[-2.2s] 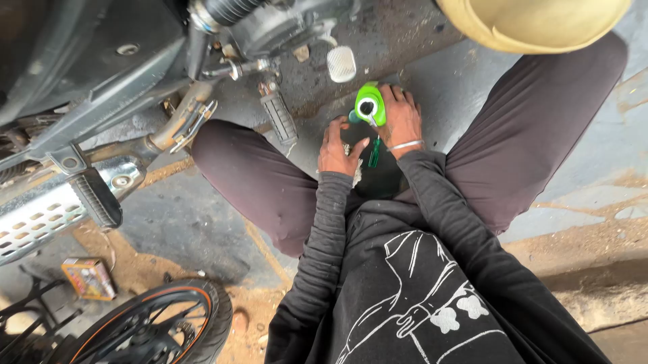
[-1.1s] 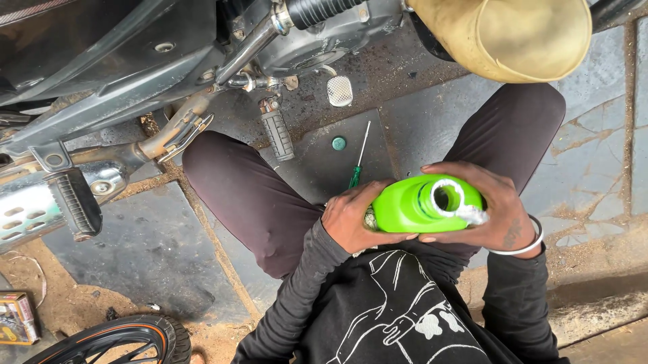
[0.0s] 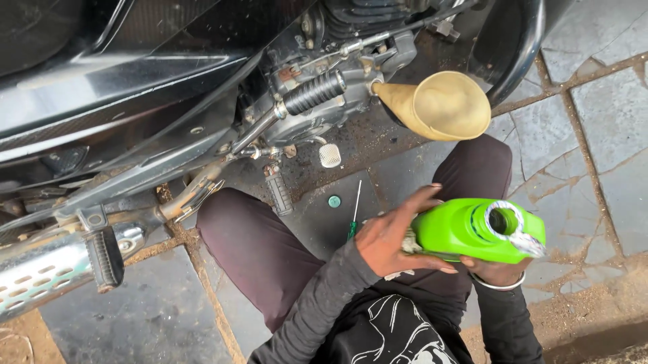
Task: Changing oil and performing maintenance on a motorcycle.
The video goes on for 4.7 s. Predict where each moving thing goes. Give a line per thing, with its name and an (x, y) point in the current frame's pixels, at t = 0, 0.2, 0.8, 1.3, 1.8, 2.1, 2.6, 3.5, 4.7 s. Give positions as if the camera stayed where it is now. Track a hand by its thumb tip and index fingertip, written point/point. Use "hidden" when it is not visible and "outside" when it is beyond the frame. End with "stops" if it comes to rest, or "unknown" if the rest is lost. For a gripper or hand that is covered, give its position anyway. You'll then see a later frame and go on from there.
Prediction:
green oil bottle: (476, 232) (502, 209) (563, 176) (579, 171) (590, 168) (586, 166) (582, 178) (582, 179) (593, 181)
beige plastic funnel: (441, 106) (441, 106) (425, 118) (419, 114) (433, 111) (439, 91) (447, 90) (456, 99) (453, 108)
dirty whitish rag: (408, 243) (380, 228) (390, 178) (387, 176) (385, 165) (383, 159) (381, 149) stops
left hand: (448, 277)/(434, 184) (424, 236)/(393, 161) (438, 170)/(388, 76) (437, 167)/(390, 74) (433, 159)/(422, 76) (433, 148)/(421, 75) (432, 150)/(425, 78) (431, 152)/(425, 82) (430, 156)/(420, 85)
right hand: (453, 252)/(475, 211) (479, 233)/(519, 191) (550, 196)/(587, 137) (564, 196)/(594, 139) (572, 191)/(595, 132) (573, 191)/(591, 133) (563, 204)/(584, 152) (555, 205)/(582, 144) (566, 207)/(615, 145)

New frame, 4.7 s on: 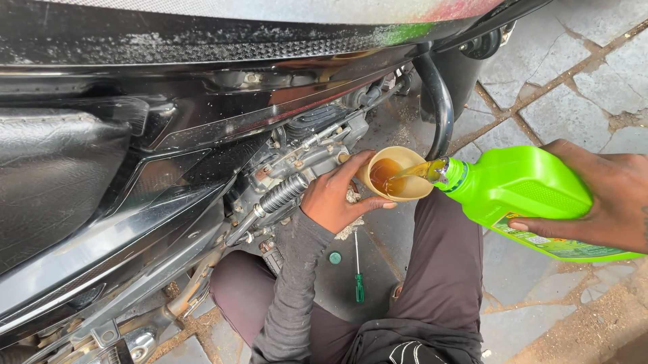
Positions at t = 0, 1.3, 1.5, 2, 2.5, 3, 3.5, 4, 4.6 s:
green oil bottle: (526, 199) (535, 197) (534, 196) (534, 192) (532, 189) (530, 185) (528, 181) (510, 182) (513, 181)
left hand: (390, 207)/(367, 148) (388, 207)/(367, 148) (389, 208)/(367, 148) (389, 206)/(366, 148) (388, 208)/(367, 148) (387, 208)/(366, 149) (388, 208)/(365, 149) (384, 220)/(365, 148) (385, 219)/(367, 147)
right hand: (513, 226)/(534, 167) (523, 224)/(531, 161) (522, 224)/(524, 159) (522, 220)/(531, 156) (522, 218)/(530, 155) (526, 215)/(530, 151) (523, 214)/(526, 146) (500, 211)/(510, 146) (512, 209)/(507, 134)

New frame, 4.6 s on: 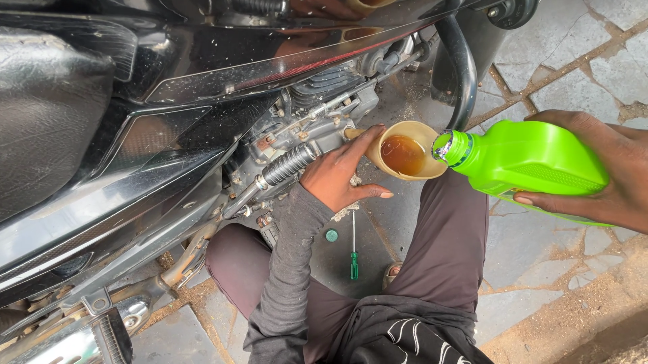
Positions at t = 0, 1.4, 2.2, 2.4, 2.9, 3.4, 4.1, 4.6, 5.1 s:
green oil bottle: (532, 167) (551, 154) (529, 158) (540, 152) (538, 155) (544, 153) (525, 154) (514, 157) (513, 159)
beige plastic funnel: (407, 150) (405, 147) (408, 144) (407, 142) (407, 136) (403, 120) (402, 133) stops
dirty whitish rag: (352, 195) (349, 196) (351, 192) (351, 191) (357, 186) (354, 177) (350, 165) stops
left hand: (392, 200)/(378, 123) (389, 199)/(374, 121) (391, 194)/(378, 118) (390, 192)/(378, 116) (393, 172)/(385, 111) (386, 147)/(374, 103) (376, 155)/(375, 110) (378, 158)/(372, 109) (373, 154)/(374, 109)
right hand: (526, 197)/(530, 116) (547, 190)/(551, 103) (519, 187)/(535, 108) (525, 179)/(551, 100) (526, 184)/(548, 103) (532, 183)/(559, 100) (519, 182)/(546, 98) (510, 185)/(521, 101) (511, 188)/(521, 103)

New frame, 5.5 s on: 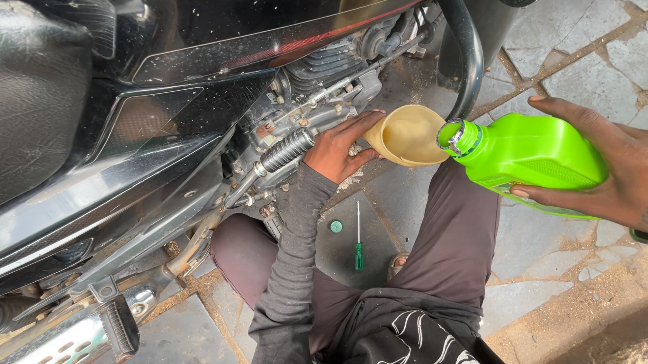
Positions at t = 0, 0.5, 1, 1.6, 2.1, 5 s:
green oil bottle: (529, 160) (529, 157) (529, 148) (533, 146) (550, 141) hidden
right hand: (526, 190)/(536, 100) (526, 189)/(531, 93) (533, 182)/(535, 86) (546, 178)/(539, 94) (550, 171)/(543, 89) unknown

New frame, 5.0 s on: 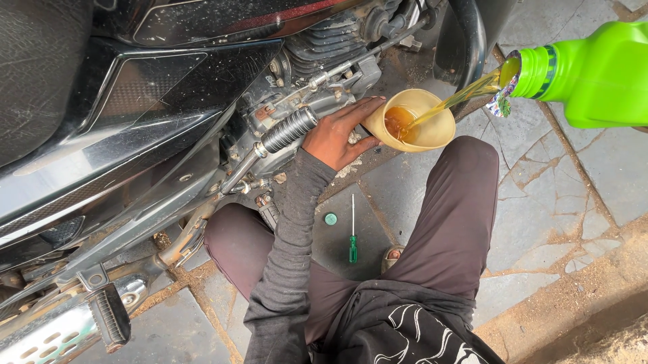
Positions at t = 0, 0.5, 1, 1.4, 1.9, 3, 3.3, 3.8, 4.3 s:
green oil bottle: hidden hidden hidden (549, 99) (545, 95) (542, 79) (542, 73) (552, 55) (531, 79)
dirty whitish rag: (353, 150) (352, 150) (351, 150) (352, 149) (353, 147) (352, 163) stops

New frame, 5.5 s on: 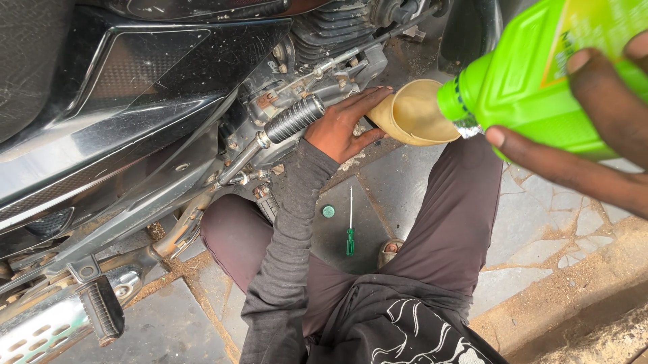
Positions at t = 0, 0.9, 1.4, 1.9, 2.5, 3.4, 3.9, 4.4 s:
green oil bottle: (552, 79) hidden hidden (573, 73) (576, 75) (596, 60) hidden hidden

